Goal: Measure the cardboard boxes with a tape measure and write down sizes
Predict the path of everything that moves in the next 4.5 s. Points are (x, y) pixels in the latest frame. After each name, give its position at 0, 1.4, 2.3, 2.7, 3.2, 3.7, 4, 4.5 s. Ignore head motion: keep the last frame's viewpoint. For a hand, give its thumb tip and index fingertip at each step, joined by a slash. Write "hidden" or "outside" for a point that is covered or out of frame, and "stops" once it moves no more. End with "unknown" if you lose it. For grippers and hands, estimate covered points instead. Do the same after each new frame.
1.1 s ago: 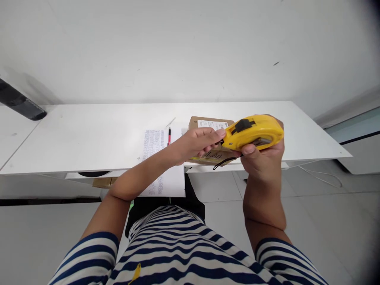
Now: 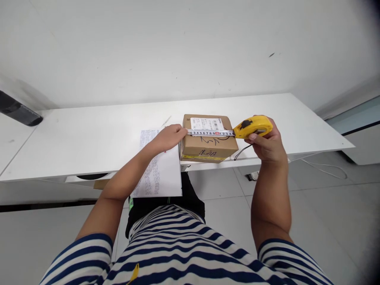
yellow tape measure: (254, 127) (242, 159) (217, 154) (232, 155) (262, 157) (298, 162) (263, 178) (295, 124)
cardboard box with yellow tape: (209, 139) (209, 139) (209, 139) (209, 139) (209, 139) (222, 139) stops
left hand: (185, 130)/(179, 138) (204, 99)/(201, 106) (212, 107)/(209, 115) (236, 120)/(229, 128) (188, 143)/(187, 122) (198, 141)/(199, 135) (241, 175)/(219, 172) (188, 123)/(179, 132)
right hand: (247, 136)/(255, 119) (217, 165)/(249, 158) (200, 155)/(227, 143) (210, 157)/(244, 145) (275, 163)/(256, 144) (270, 176)/(294, 148) (233, 184)/(263, 164) (281, 134)/(306, 115)

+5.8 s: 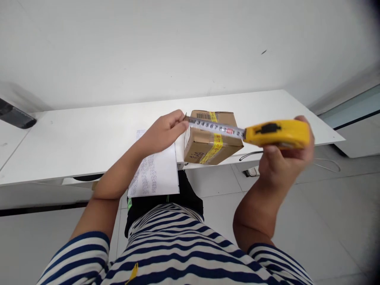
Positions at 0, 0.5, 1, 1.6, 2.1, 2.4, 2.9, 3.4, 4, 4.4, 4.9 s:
yellow tape measure: (277, 134) (173, 179) (132, 123) (131, 123) (137, 123) (138, 123) (140, 123) (141, 122) stops
red and black pen: (160, 130) (160, 130) (160, 130) (156, 142) (158, 143) (157, 143) (146, 126) (151, 138) (155, 146) (157, 141) (158, 141)
left hand: (189, 128)/(178, 134) (163, 180)/(165, 183) (121, 115)/(127, 122) (127, 114)/(127, 120) (137, 115)/(135, 119) (138, 115)/(135, 120) (146, 118)/(139, 121) (149, 119)/(141, 121) (149, 120)/(142, 121) (147, 118)/(141, 123) (147, 118)/(142, 122)
right hand: (267, 149)/(298, 125) (169, 185)/(178, 172) (165, 137)/(157, 131) (158, 136)/(158, 142) (152, 142)/(163, 150) (152, 142)/(159, 149) (161, 134)/(158, 119) (160, 142)/(158, 135) (154, 142)/(154, 142) (156, 146)/(159, 149) (157, 146)/(159, 149)

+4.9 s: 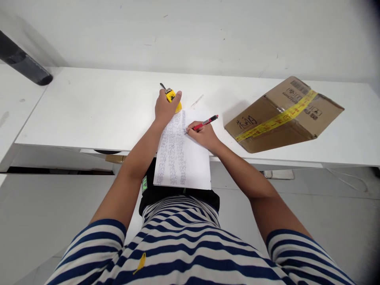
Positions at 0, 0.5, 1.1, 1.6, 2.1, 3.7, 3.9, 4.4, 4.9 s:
yellow tape measure: (173, 99) (174, 99) (174, 99) (173, 98) (173, 99) outside (368, 129) (362, 117) (294, 140)
left hand: (181, 90)/(171, 96) (181, 90)/(172, 96) (180, 90)/(173, 94) (181, 90)/(173, 94) (181, 90)/(172, 95) (327, 47)/(288, 61) (279, 68)/(258, 77) (280, 84)/(255, 99) (366, 32)/(330, 49)
right hand: (187, 129)/(188, 133) (188, 129)/(189, 133) (189, 129)/(192, 133) (189, 129)/(191, 132) (189, 129)/(192, 133) (371, 148)/outside (354, 133)/outside (337, 124)/outside (287, 150)/(341, 162)

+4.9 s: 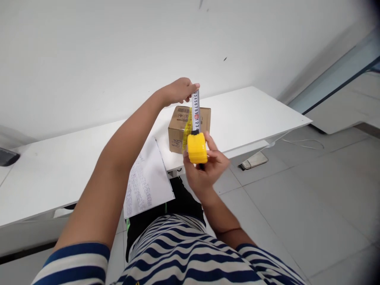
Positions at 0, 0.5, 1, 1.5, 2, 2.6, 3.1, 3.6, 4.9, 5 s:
yellow tape measure: (197, 147) (183, 139) (186, 135) (194, 135) (234, 146) (209, 138) (205, 139) (235, 117) (174, 180) (163, 189)
cardboard box with yellow tape: (187, 128) (187, 128) (187, 128) (187, 128) (195, 131) (182, 138) stops
left hand: (199, 87)/(192, 96) (197, 103)/(191, 109) (197, 108)/(191, 108) (205, 92)/(198, 101) (211, 116)/(204, 114) (162, 143)/(162, 132) (191, 144)/(182, 149) (149, 128)/(142, 138) (157, 177)/(159, 191) (144, 182)/(161, 193)
right hand: (185, 157)/(207, 155) (172, 142)/(196, 124) (174, 137)/(192, 120) (184, 140)/(203, 123) (220, 145)/(234, 139) (206, 139)/(210, 130) (199, 157)/(208, 131) (233, 123)/(235, 113) (184, 185)/(184, 166) (169, 190)/(163, 185)

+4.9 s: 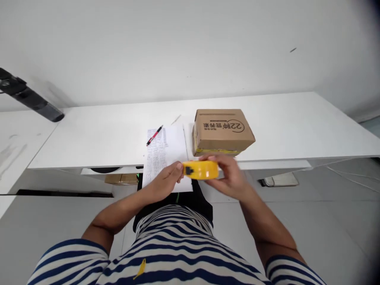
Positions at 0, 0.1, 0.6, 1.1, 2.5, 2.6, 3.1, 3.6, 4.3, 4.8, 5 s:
yellow tape measure: (200, 170) (185, 176) (124, 133) (147, 121) (154, 123) (155, 124) (155, 122) (155, 122) (155, 122) (156, 123) (154, 118)
red and black pen: (154, 135) (154, 135) (150, 141) (157, 137) (170, 140) (170, 139) (171, 139) (172, 139) (171, 138) (171, 141) (165, 141)
left hand: (184, 162)/(180, 177) (170, 164)/(180, 179) (124, 132)/(126, 133) (151, 124)/(147, 123) (156, 129)/(153, 122) (156, 129)/(153, 122) (157, 127)/(153, 122) (158, 127)/(153, 122) (160, 126)/(153, 121) (159, 127)/(153, 122) (156, 124)/(152, 119)
right hand: (209, 177)/(219, 158) (190, 179)/(189, 172) (162, 145)/(151, 134) (166, 135)/(161, 133) (160, 140)/(171, 145) (161, 140)/(171, 145) (162, 140)/(172, 145) (164, 139)/(173, 144) (164, 138)/(175, 143) (164, 137)/(172, 143) (168, 134)/(168, 133)

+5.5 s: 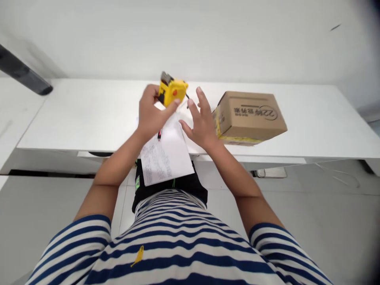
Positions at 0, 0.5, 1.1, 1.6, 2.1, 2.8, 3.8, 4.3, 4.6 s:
yellow tape measure: (172, 91) (234, 131) (320, 94) (315, 106) (335, 118) (291, 116) (242, 137) (244, 134) (257, 140)
cardboard box with yellow tape: (249, 118) (249, 118) (247, 115) (236, 121) (236, 121) (236, 121) (236, 121) (233, 112) (227, 110)
left hand: (177, 99)/(164, 98) (232, 107)/(222, 120) (245, 116)/(229, 90) (232, 119)/(224, 96) (223, 93)/(202, 110) (219, 104)/(201, 118) (242, 95)/(229, 101) (262, 110)/(244, 118) (242, 106)/(231, 89)
right hand: (178, 121)/(179, 98) (227, 145)/(236, 113) (370, 90)/(305, 95) (348, 116)/(285, 106) (354, 130)/(312, 118) (305, 119)/(281, 116) (228, 135)/(255, 122) (230, 137)/(249, 126) (244, 139)/(251, 134)

